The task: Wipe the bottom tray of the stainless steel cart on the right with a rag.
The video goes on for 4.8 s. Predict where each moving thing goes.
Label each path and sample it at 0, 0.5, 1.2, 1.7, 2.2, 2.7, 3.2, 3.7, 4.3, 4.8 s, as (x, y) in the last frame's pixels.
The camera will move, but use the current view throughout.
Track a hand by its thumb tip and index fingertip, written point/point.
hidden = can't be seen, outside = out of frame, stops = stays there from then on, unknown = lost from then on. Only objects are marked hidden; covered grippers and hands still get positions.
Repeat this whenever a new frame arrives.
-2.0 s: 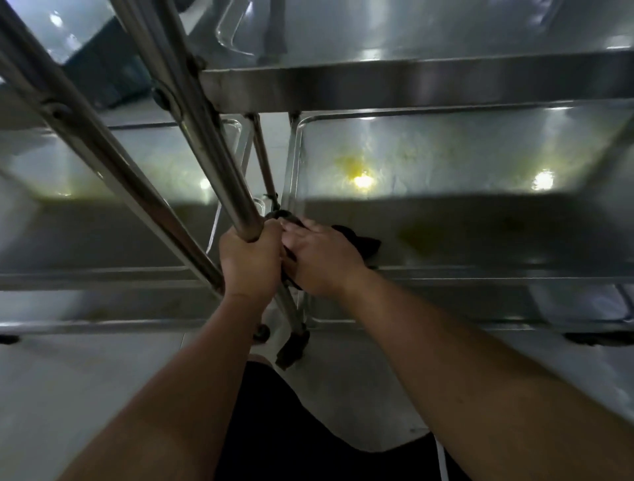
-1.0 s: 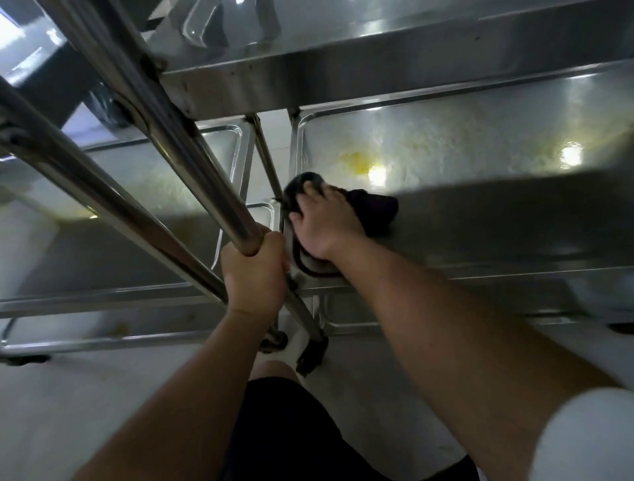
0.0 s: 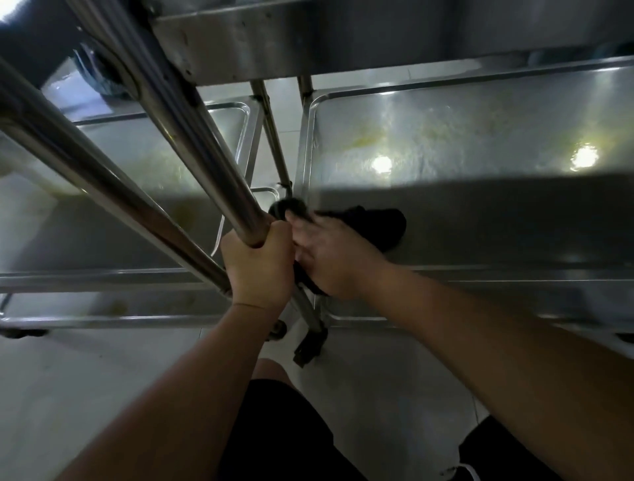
dark rag: (347, 228) (388, 207) (486, 246) outside outside outside outside outside outside outside
left hand: (285, 229)/(283, 247) (283, 228)/(278, 248) (299, 258)/(276, 261) (500, 274)/(497, 261) (571, 230)/(541, 206) (576, 236)/(539, 206) (574, 237)/(540, 204) (570, 236)/(534, 206) (579, 239)/(539, 207) (580, 233)/(536, 204)
right hand: (291, 243)/(281, 220) (331, 200)/(339, 177) (430, 258)/(415, 224) (608, 233)/(591, 204) (613, 241)/(592, 207) outside outside outside outside (591, 180)/(581, 154)

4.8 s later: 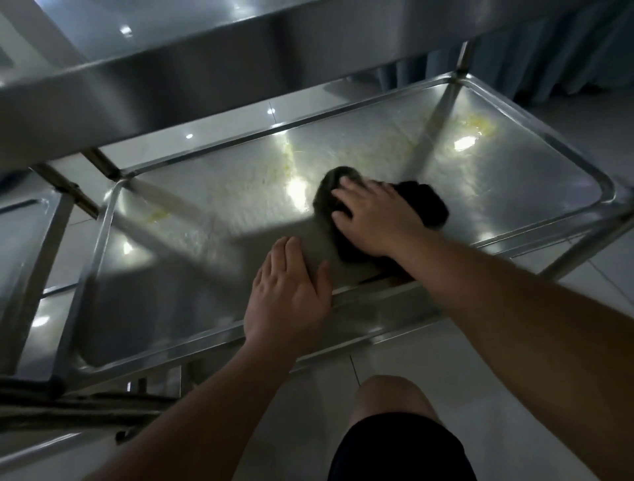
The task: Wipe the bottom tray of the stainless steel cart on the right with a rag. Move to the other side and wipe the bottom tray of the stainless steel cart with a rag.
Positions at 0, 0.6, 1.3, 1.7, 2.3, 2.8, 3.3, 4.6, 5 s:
dark rag: (380, 208) (312, 245) (501, 218) (422, 246) (487, 228) (246, 311) (198, 337) hidden hidden
left hand: (324, 263)/(297, 243) (206, 308)/(192, 283) (207, 305)/(192, 275) (205, 306)/(191, 275) (208, 305)/(193, 274) (143, 326)/(152, 305) (97, 347)/(122, 344) unknown
right hand: (335, 210)/(335, 187) (255, 258)/(263, 230) (448, 211)/(474, 197) (368, 262)/(375, 231) (429, 225)/(465, 216) (193, 364)/(198, 318) (144, 376)/(133, 364) unknown

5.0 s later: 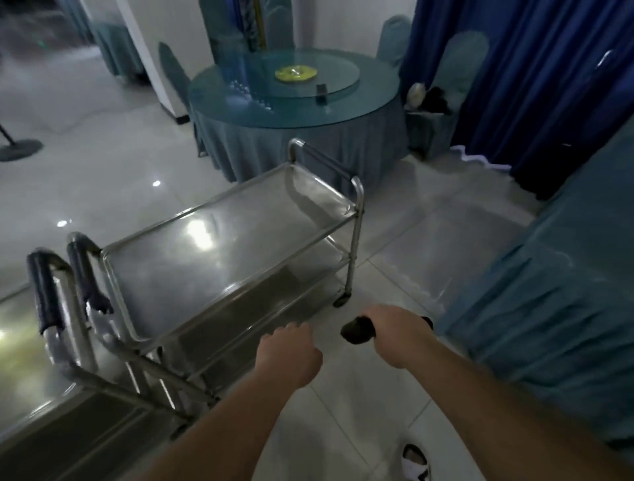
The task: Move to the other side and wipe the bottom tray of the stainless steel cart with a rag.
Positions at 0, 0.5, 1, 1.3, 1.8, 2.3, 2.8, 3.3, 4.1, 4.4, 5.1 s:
dark rag: (371, 328) (537, 282) (518, 230) (489, 185) (449, 152) (392, 116) (338, 97) (305, 82) (224, 84) (179, 101) (148, 143)
left hand: (312, 347)/(307, 333) (479, 282)/(467, 270) (479, 227)/(469, 221) (446, 181)/(438, 179) (414, 144)/(407, 143) (371, 123)/(362, 127) (314, 113)/(307, 118) (279, 99)/(271, 103) (207, 105)/(201, 111) (168, 112)/(162, 120) (187, 143)/(192, 151)
right hand: (383, 336)/(367, 325) (550, 291)/(533, 281) (531, 233)/(517, 230) (496, 188)/(492, 185) (457, 152)/(450, 154) (398, 114)/(389, 117) (343, 95)/(335, 98) (311, 79)/(304, 83) (229, 80)/(223, 84) (183, 97)/(178, 102) (143, 140)/(148, 143)

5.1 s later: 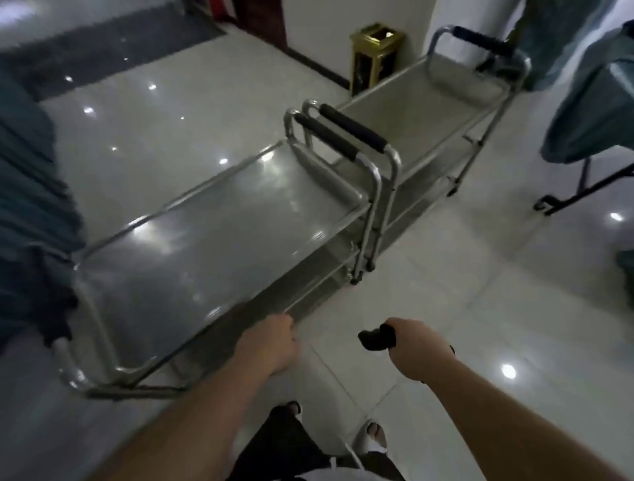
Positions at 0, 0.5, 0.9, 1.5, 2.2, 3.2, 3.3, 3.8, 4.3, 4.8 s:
dark rag: (386, 338) (280, 379) (252, 372) (217, 362) (198, 361) (195, 339) (221, 308) (214, 293) (204, 306) (172, 321)
left hand: (297, 338)/(291, 330) (201, 438)/(197, 433) (196, 439)/(192, 432) (176, 401)/(157, 409) (154, 382)/(156, 385) (157, 385)/(158, 389) (157, 385)/(159, 388) (156, 386)/(160, 390) stops
right hand: (399, 342)/(387, 340) (290, 379)/(280, 381) (261, 372)/(249, 374) (219, 364)/(216, 362) (177, 389)/(169, 385) (182, 361)/(172, 349) (206, 324)/(201, 311) (194, 306)/(196, 295) (191, 322)/(183, 312) (154, 340)/(147, 332)

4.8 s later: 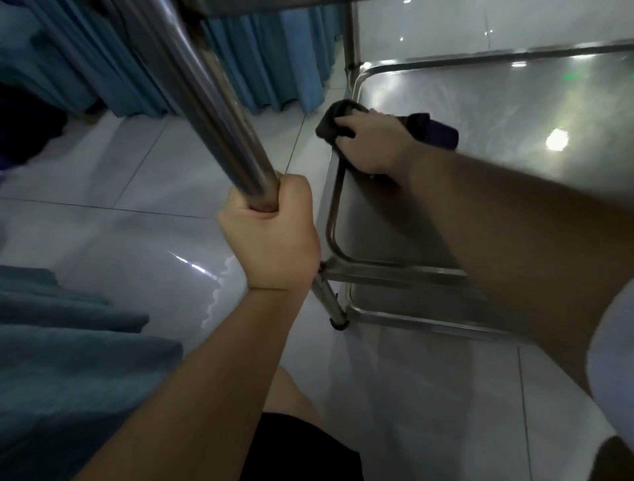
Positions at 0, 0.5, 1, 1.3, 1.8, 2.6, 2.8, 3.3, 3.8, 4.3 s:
dark rag: (384, 131) (395, 234) (582, 252) outside outside outside outside outside outside outside
left hand: (292, 185)/(283, 207) (290, 177)/(284, 195) (361, 320)/(335, 318) (574, 292)/(564, 284) outside/(633, 214) outside/(598, 216) outside/(601, 215) outside/(599, 218) outside/(594, 217) outside/(596, 212)
right hand: (338, 136)/(336, 121) (339, 256)/(326, 231) (512, 261)/(492, 226) outside outside outside outside outside outside (611, 139)/(591, 119)

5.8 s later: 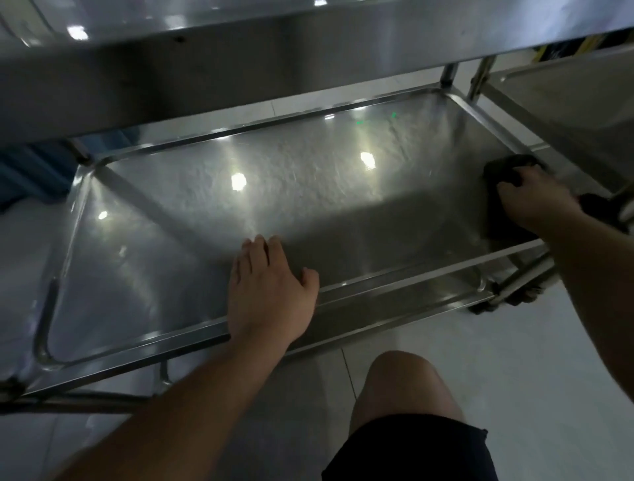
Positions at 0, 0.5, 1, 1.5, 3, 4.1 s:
dark rag: (540, 193) (303, 259) (352, 183) (166, 283) (346, 256) (224, 357)
left hand: (303, 266)/(272, 241) (197, 269)/(185, 245) (99, 300)/(64, 282) (84, 298)/(52, 279) (112, 295)/(95, 289) (161, 434)/(166, 427)
right hand: (505, 187)/(517, 174) (264, 289)/(254, 258) (316, 182)/(330, 180) (125, 323)/(115, 292) (321, 283)/(322, 241) (213, 370)/(204, 352)

